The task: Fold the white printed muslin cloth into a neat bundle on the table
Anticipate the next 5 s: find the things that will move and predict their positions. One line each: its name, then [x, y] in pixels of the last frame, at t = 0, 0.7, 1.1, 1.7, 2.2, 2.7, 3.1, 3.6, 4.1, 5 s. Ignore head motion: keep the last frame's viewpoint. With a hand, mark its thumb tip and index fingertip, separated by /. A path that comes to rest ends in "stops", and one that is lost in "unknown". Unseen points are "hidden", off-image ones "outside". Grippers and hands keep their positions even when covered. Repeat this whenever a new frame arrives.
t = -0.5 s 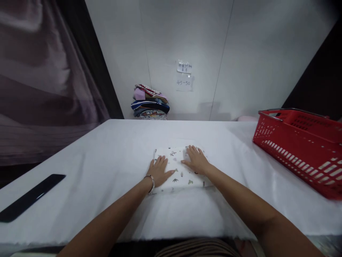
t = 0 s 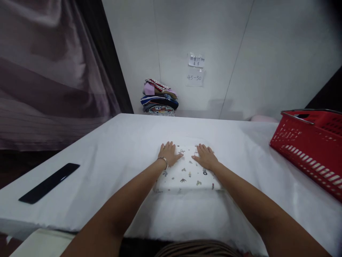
right hand: [193, 157]/[197, 147] [192, 155]/[197, 145] [199, 161]/[203, 151] [216, 167]/[220, 159] [217, 174]/[223, 163] [216, 177]/[221, 165] [215, 166]/[221, 156] [209, 149]/[212, 150] [210, 147]/[211, 150] [209, 146]/[210, 148]

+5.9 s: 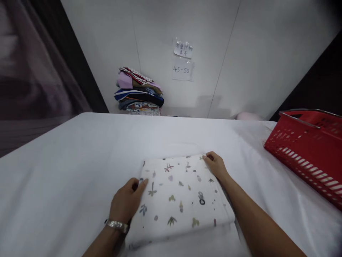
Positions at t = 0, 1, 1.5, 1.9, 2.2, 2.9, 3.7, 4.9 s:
white printed muslin cloth: [179, 195] [183, 187] [182, 188] [181, 189] [190, 195] [189, 195] [195, 187] [204, 185]
left hand: [146, 180]/[140, 191] [149, 160]/[146, 166] [148, 171]/[141, 175] [150, 178]/[140, 176] [157, 195]/[144, 188] [168, 183]/[162, 169] [162, 184]/[159, 187] [165, 198]/[167, 200]
right hand: [204, 156]/[205, 158] [204, 157]/[203, 156] [212, 174]/[212, 167] [213, 194]/[214, 173] [222, 185]/[220, 169] [203, 186]/[202, 169] [218, 159]/[217, 150] [202, 227]/[195, 209]

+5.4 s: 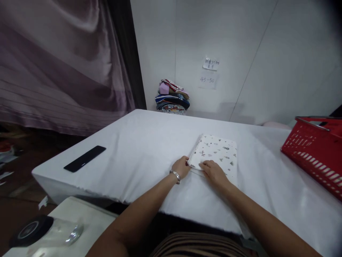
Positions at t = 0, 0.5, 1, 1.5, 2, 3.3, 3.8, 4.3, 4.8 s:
left hand: [190, 167]/[189, 161] [190, 154]/[191, 153] [201, 144]/[198, 145] [204, 138]/[201, 137] [205, 136]/[202, 136] [202, 135]/[201, 138] [202, 133]/[200, 137] [201, 133]/[198, 136] [201, 140]/[198, 140]

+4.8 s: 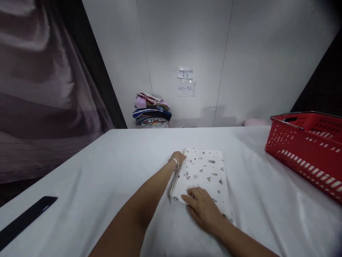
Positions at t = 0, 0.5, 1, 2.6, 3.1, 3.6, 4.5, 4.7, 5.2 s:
white printed muslin cloth: [202, 178] [202, 179] [201, 176] [202, 182] [202, 176] [201, 179] [200, 184] stops
left hand: [186, 157]/[183, 158] [192, 157]/[190, 151] [194, 160]/[189, 153] unknown
right hand: [192, 206]/[183, 200] [191, 207]/[182, 199] [194, 205]/[186, 194] [190, 155]/[190, 151] [201, 202]/[201, 184] [202, 212]/[197, 194] [183, 200]/[179, 198] stops

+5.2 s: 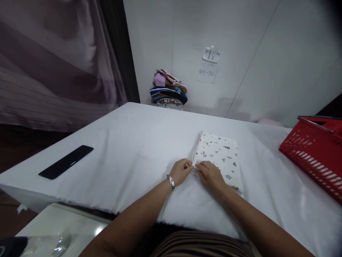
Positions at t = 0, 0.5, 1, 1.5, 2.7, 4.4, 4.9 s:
left hand: [193, 167]/[191, 168] [193, 169]/[191, 166] [193, 168]/[192, 163] [196, 168]/[193, 161] [195, 165]/[192, 164] [198, 154]/[192, 150] [210, 153]/[206, 158]
right hand: [200, 170]/[195, 167] [199, 172]/[194, 168] [200, 152]/[194, 150] [201, 152]/[197, 154] [197, 153]/[191, 147] [233, 158]/[238, 152] [237, 155]/[243, 150]

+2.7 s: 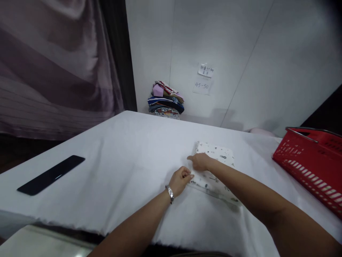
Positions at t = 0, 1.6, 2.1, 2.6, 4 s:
white printed muslin cloth: [214, 169] [214, 170] [221, 170] [216, 168] [224, 183]
left hand: [193, 175]/[190, 175] [196, 164]/[190, 160] [208, 163]/[204, 168] [206, 156]/[206, 161] unknown
right hand: [195, 163]/[189, 157] [230, 168]/[235, 161] [235, 165]/[240, 160] [230, 163]/[229, 160] [217, 184]/[219, 163]

